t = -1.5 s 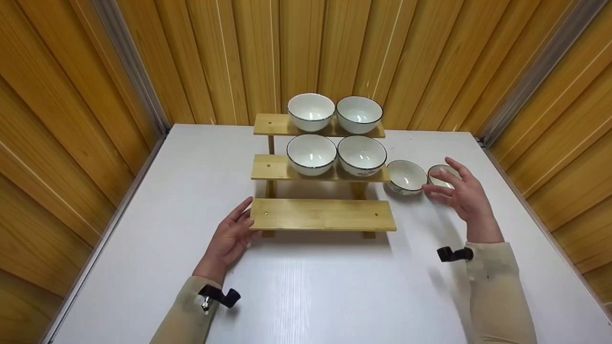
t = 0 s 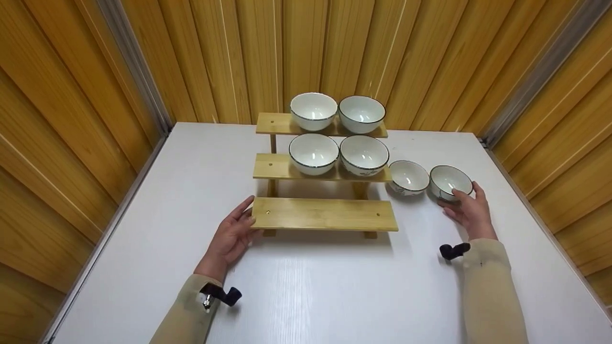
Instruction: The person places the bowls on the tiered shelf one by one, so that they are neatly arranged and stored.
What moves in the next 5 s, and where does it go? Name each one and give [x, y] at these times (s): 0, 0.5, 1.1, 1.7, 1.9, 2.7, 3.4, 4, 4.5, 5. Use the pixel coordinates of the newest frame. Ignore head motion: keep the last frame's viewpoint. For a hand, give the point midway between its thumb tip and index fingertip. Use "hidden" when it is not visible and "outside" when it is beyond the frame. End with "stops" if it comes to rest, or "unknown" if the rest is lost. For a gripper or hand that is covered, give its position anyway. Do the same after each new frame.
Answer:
white bowl with dark rim: [450, 183] [450, 183] [458, 177] [455, 176] [449, 177] [409, 194] [348, 204] [318, 206] stops
right hand: [468, 189] [468, 190] [476, 183] [477, 180] [472, 181] [429, 193] [367, 201] [339, 201] [337, 199] [342, 201]

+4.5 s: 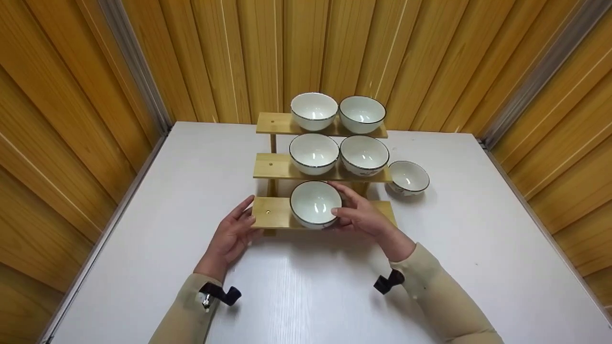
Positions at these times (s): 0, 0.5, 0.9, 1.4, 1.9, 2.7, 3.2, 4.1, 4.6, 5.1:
white bowl with dark rim: [408, 178] [408, 178] [408, 178] [408, 178] [408, 178] [409, 178] [409, 177] [421, 179] [426, 184] [410, 196]
right hand: [337, 199] [342, 201] [358, 200] [394, 194] [432, 184] [427, 182] [425, 183] [441, 182] [444, 187] [430, 197]

